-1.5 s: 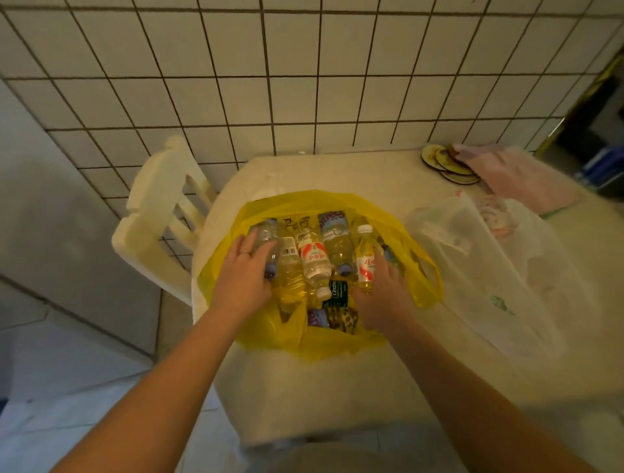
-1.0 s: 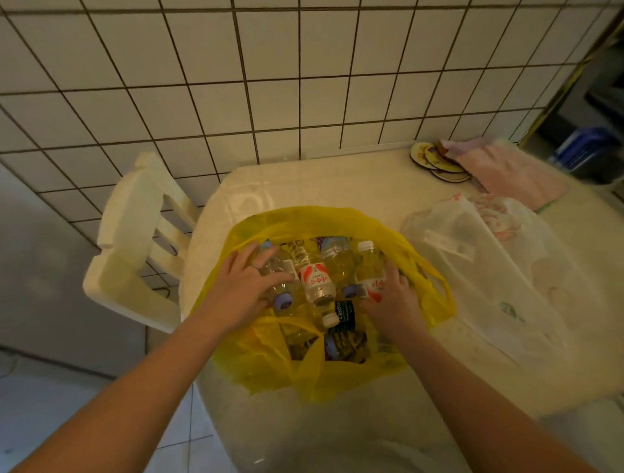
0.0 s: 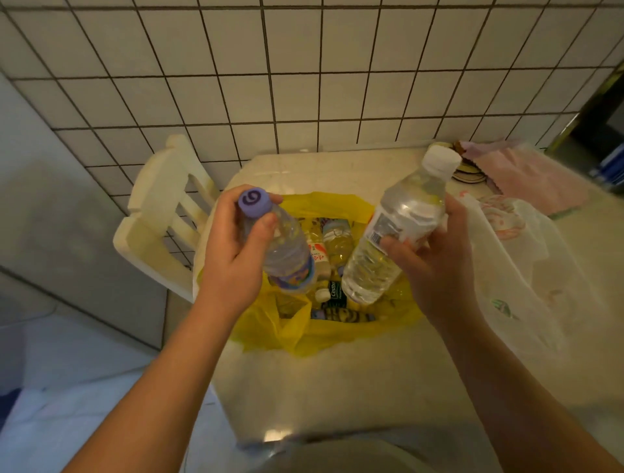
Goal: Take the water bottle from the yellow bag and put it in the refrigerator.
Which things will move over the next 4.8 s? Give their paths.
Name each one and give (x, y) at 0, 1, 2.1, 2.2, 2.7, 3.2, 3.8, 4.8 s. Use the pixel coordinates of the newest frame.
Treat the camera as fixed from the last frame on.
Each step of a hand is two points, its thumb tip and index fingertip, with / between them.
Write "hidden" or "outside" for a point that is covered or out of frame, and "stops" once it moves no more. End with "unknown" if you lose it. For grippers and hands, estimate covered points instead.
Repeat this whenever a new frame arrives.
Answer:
purple-capped water bottle: (281, 246) outside hidden hidden hidden outside outside outside
white-capped water bottle with red label: (398, 227) outside hidden hidden hidden outside outside outside
left hand: (268, 211)/(269, 194) outside unknown
right hand: (383, 241)/(418, 197) outside unknown

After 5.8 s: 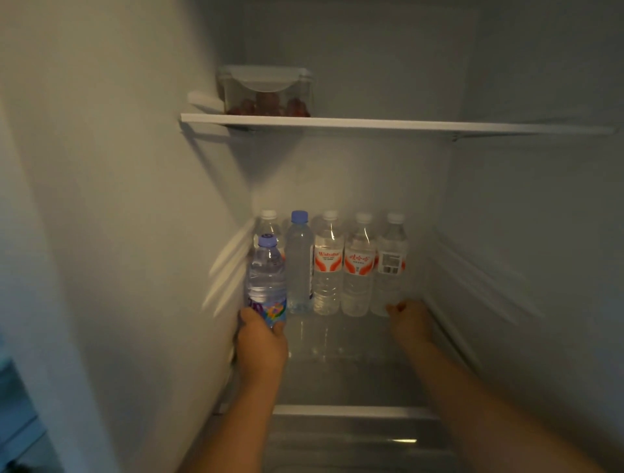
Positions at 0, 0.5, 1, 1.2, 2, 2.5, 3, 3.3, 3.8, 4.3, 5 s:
left hand: (278, 324)/(259, 320) (303, 388)/(291, 377) outside outside unknown
right hand: (386, 308)/(390, 320) (361, 370)/(373, 342) outside outside unknown

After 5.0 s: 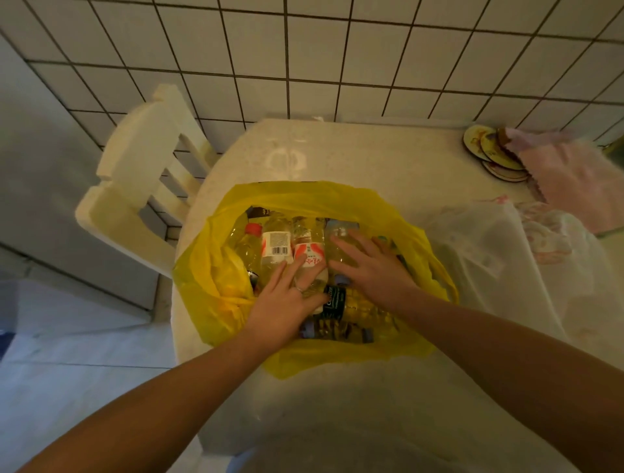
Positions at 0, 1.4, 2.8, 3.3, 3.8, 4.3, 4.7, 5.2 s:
white-capped water bottle with red label: (309, 254) (281, 429) hidden hidden outside outside outside outside
purple-capped water bottle: (341, 249) (398, 402) hidden hidden outside outside outside outside
left hand: (297, 317)/(323, 298) (238, 354)/(259, 345) unknown
right hand: (357, 287)/(333, 262) (395, 314)/(380, 324) unknown

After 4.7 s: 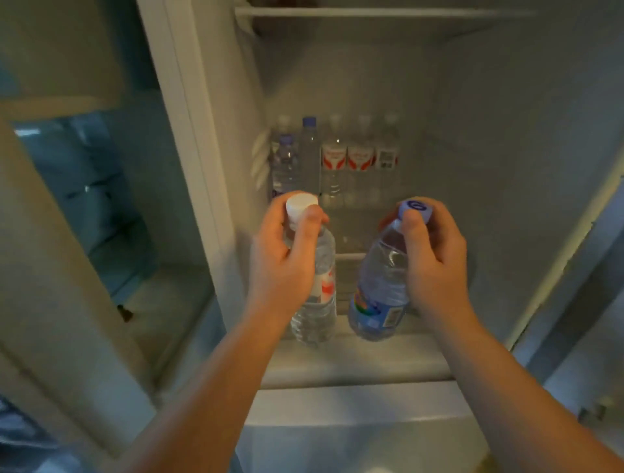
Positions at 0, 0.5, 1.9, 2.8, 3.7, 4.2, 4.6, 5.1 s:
white-capped water bottle with red label: (312, 271) (341, 192) (320, 174) (317, 166) (317, 166) (317, 166) (317, 166) hidden
purple-capped water bottle: (386, 275) (379, 199) (350, 184) (344, 176) (344, 176) (344, 176) (344, 176) hidden
left hand: (313, 206)/(317, 205) (345, 130)/(347, 136) (325, 216)/(316, 216) (332, 225)/(323, 225) (333, 430)/(299, 377) outside unknown
right hand: (407, 211)/(396, 215) (384, 145)/(381, 145) (343, 220)/(354, 210) (345, 215)/(358, 203) (358, 412)/(361, 361) outside outside unknown

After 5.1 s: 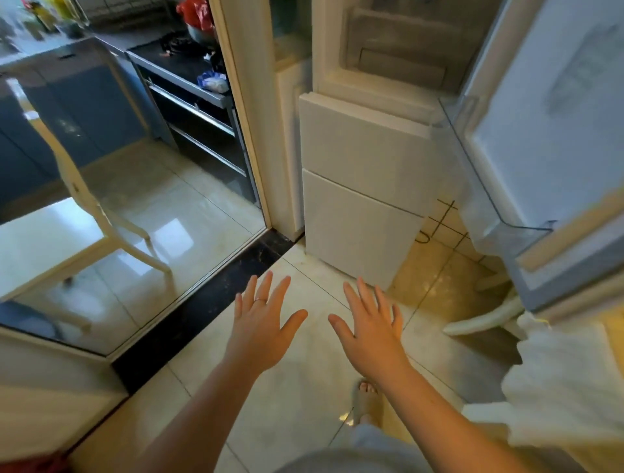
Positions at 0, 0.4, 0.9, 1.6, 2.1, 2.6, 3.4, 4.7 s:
left hand: (304, 308)/(286, 274) (451, 396)/(413, 337) outside outside outside outside outside outside
right hand: (333, 312)/(347, 280) (470, 403)/(481, 362) outside outside outside outside outside outside

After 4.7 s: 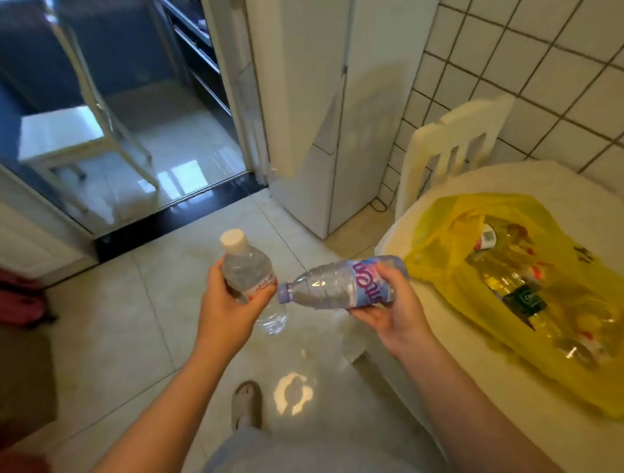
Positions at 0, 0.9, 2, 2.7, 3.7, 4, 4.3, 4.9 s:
white-capped water bottle with red label: (253, 281) (8, 193) (173, 8) outside outside outside outside outside
purple-capped water bottle: (343, 284) (66, 157) (193, 8) outside outside outside outside outside
left hand: (277, 287)/(244, 259) (14, 185)/outside outside outside outside outside outside outside
right hand: (373, 267)/(371, 266) (57, 162)/(86, 184) (185, 5)/(209, 16) outside outside outside outside outside

